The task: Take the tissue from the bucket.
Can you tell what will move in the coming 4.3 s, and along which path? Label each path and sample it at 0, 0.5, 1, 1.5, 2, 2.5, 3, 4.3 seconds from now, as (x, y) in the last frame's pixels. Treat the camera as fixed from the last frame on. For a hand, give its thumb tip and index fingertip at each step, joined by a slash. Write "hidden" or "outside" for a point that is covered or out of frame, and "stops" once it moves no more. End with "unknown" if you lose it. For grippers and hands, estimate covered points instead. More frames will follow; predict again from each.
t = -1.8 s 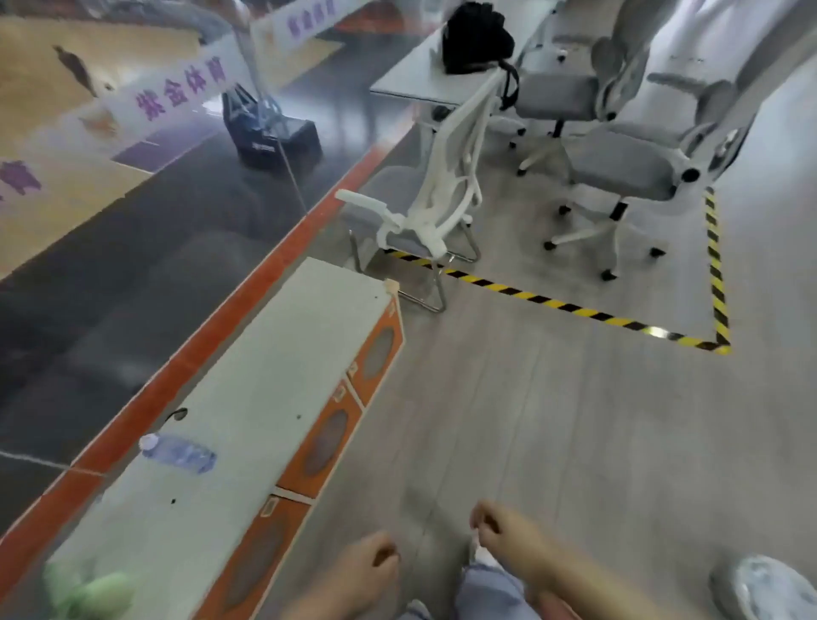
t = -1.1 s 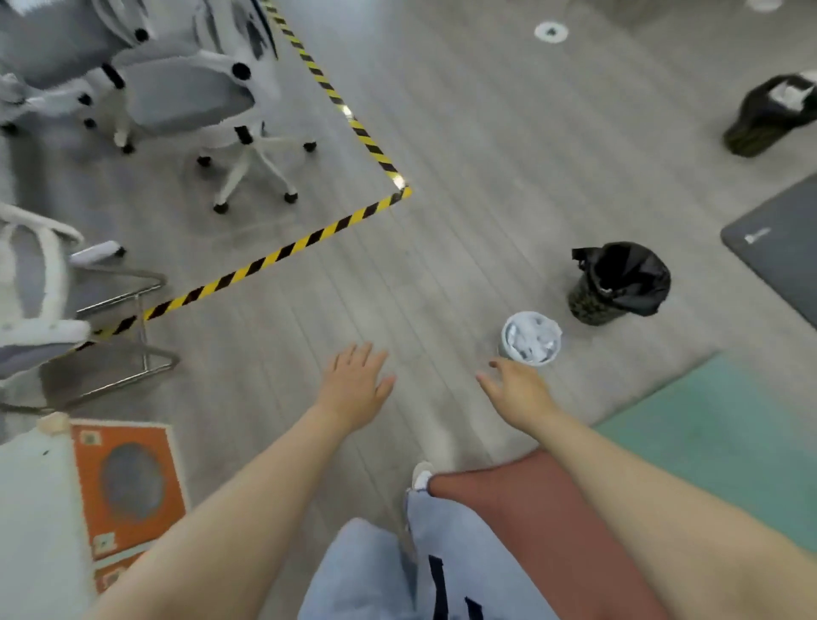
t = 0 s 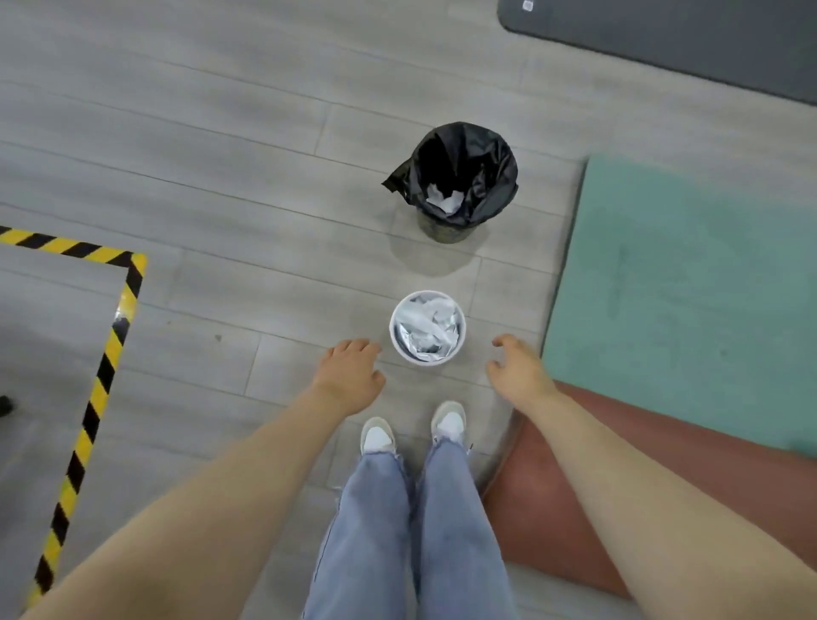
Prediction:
white tissue: (423, 325) (423, 325) (425, 323) (429, 328) (410, 367) (418, 389) (444, 388) (487, 332)
left hand: (377, 368)/(378, 340) (395, 343)/(393, 327) (398, 349)/(395, 337) (420, 338)/(434, 348) (412, 365)/(419, 363) (421, 398)/(445, 412) (417, 371)/(438, 389) (420, 342)/(419, 327)
right hand: (496, 362)/(497, 343) (440, 342)/(436, 344) (443, 342)/(437, 337) (436, 384)/(428, 359) (448, 388)/(446, 389) (450, 322)/(433, 328) (432, 379)/(420, 359) (500, 345)/(492, 367)

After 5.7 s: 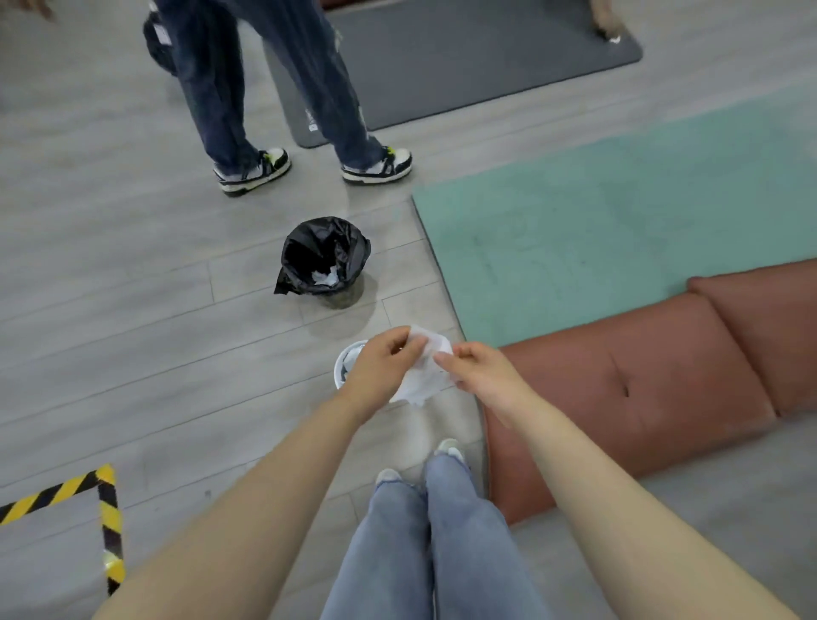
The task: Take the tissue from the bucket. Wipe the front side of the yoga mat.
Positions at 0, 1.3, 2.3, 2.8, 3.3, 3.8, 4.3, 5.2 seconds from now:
white tissue: (423, 366) outside outside outside outside (725, 334) (662, 280) (527, 291)
left hand: (422, 339)/(412, 360) outside outside outside outside (703, 330)/(702, 316) (631, 277)/(634, 279) (482, 333)/(466, 334)
right hand: (433, 355)/(444, 365) outside outside outside outside (744, 325)/(730, 310) (673, 264)/(671, 267) (528, 280)/(525, 290)

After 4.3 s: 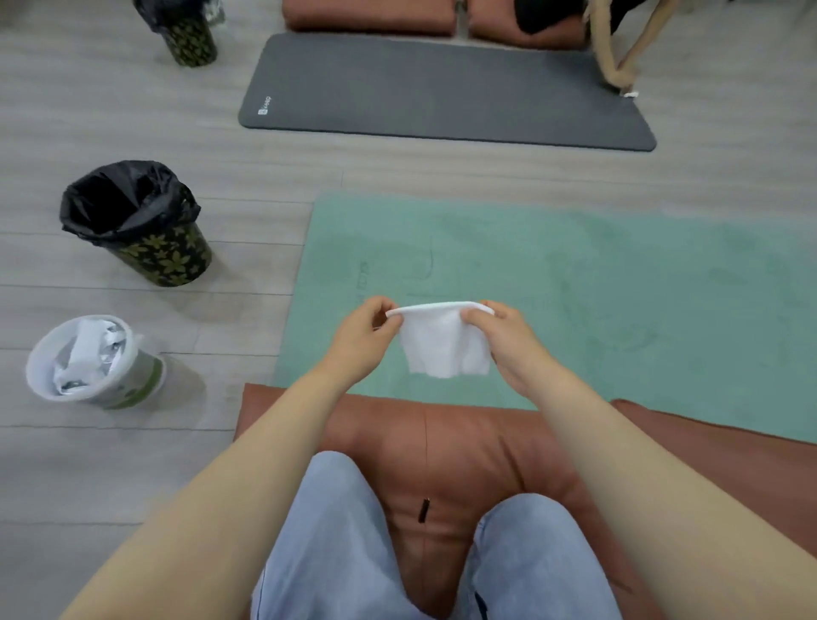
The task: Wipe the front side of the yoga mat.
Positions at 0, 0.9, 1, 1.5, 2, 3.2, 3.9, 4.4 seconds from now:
white tissue: (443, 337) (350, 329) (351, 330) (357, 291) (317, 297) (296, 351) (306, 290) (298, 321)
left hand: (400, 317)/(398, 321) (282, 368)/(267, 364) (287, 354)/(264, 354) (304, 314)/(297, 316) (281, 339)/(284, 326) (280, 342)/(285, 327) stops
right hand: (459, 313)/(459, 318) (355, 314)/(351, 328) (354, 313)/(356, 325) (361, 301)/(359, 294) (308, 310)/(306, 295) (300, 348)/(302, 347) (308, 287)/(310, 289) (303, 321)/(305, 320)

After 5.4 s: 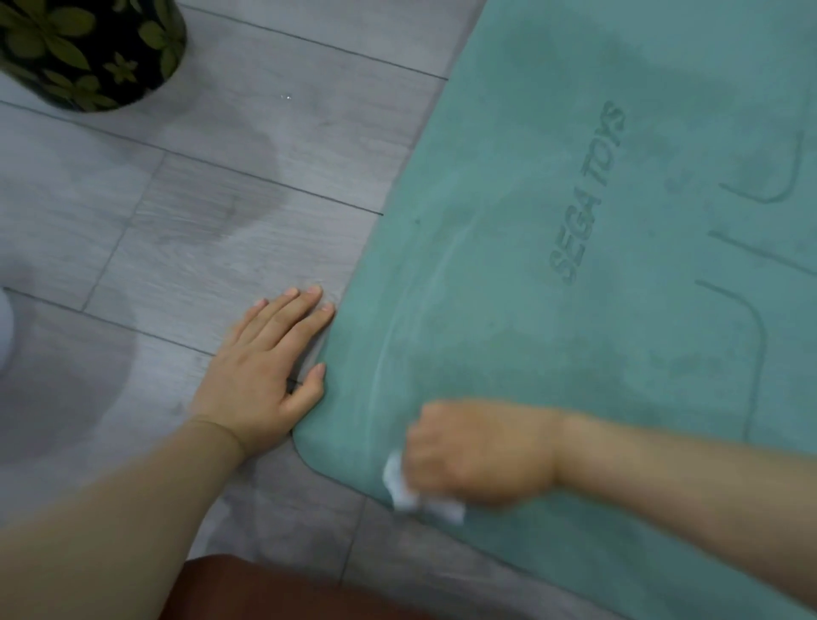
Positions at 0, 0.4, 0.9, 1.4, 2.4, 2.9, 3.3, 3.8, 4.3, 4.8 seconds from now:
white tissue: (411, 490) (447, 318) (571, 206) (625, 185) (658, 189) (731, 181) (636, 324) (647, 546) (643, 574) (710, 355)
left hand: (319, 363)/(326, 304) (318, 363)/(324, 305) (318, 364)/(324, 306) (320, 361)/(324, 303) (339, 358)/(323, 300) (344, 361)/(326, 302) (343, 358)/(325, 299) (342, 359)/(324, 301) (363, 353)/(334, 287) (553, 505)/(550, 429)
right hand: (439, 485)/(437, 485) (458, 327)/(452, 325) (592, 203)/(594, 212) (653, 190)/(647, 196) (685, 196)/(678, 200) (760, 186)/(757, 193) (657, 336)/(650, 338) (669, 542)/(664, 548) (665, 590)/(675, 590) (730, 357)/(727, 366)

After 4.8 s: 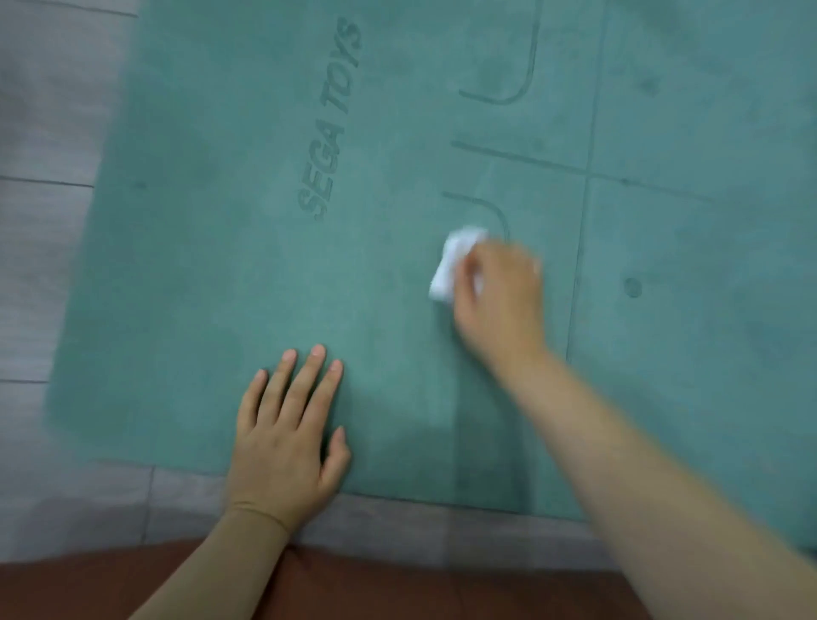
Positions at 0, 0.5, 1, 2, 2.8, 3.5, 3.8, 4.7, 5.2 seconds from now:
white tissue: (456, 262) (484, 217) (522, 182) (585, 165) (568, 310) (532, 498) (307, 443) (94, 398) (101, 348)
left hand: (336, 429)/(333, 363) (332, 428)/(328, 361) (332, 427)/(328, 362) (331, 424)/(326, 363) (327, 424)/(326, 363) (325, 420)/(327, 363) (99, 365)/(66, 311) (29, 379)/(31, 325) (22, 383)/(35, 323)
right hand: (469, 261)/(472, 269) (503, 214)/(506, 222) (537, 185)/(534, 192) (602, 164)/(602, 166) (575, 313)/(579, 319) (552, 473)/(562, 477) (322, 447)/(329, 440) (102, 401)/(114, 401) (118, 350)/(132, 345)

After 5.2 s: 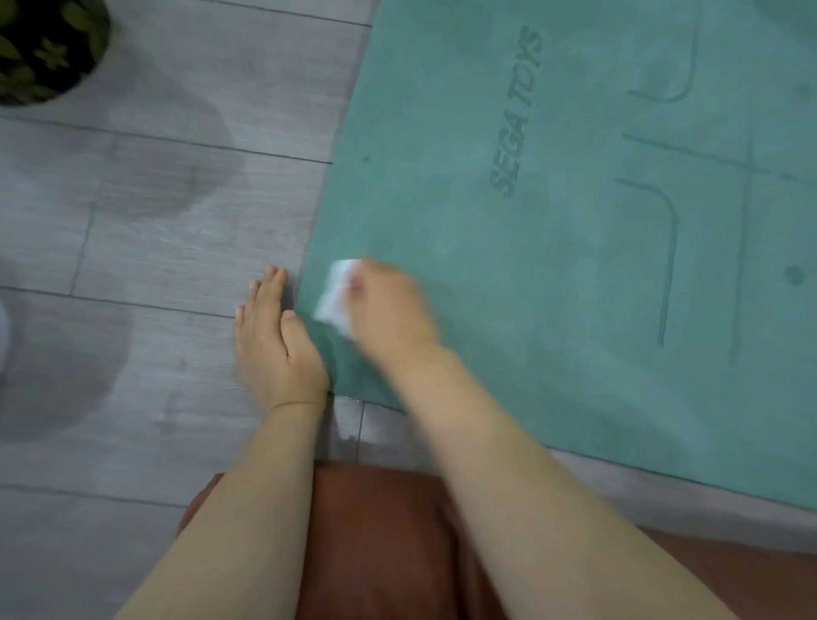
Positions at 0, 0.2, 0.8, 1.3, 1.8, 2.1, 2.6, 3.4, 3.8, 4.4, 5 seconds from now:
white tissue: (336, 295) (389, 293) (345, 232) (348, 198) (619, 180) (466, 146) (343, 162) (458, 121) (508, 104) (739, 187) (638, 282)
left hand: (282, 317)/(276, 272) (290, 318)/(278, 272) (313, 314)/(284, 276) stops
right hand: (352, 297)/(355, 296) (400, 284)/(408, 281) (342, 233)/(355, 229) (357, 204)/(369, 200) (622, 173)/(629, 186) (470, 145)/(481, 157) (369, 159)/(365, 153) (482, 117)/(486, 126) (507, 99)/(517, 109) (752, 181)/(746, 196) (660, 275)/(659, 280)

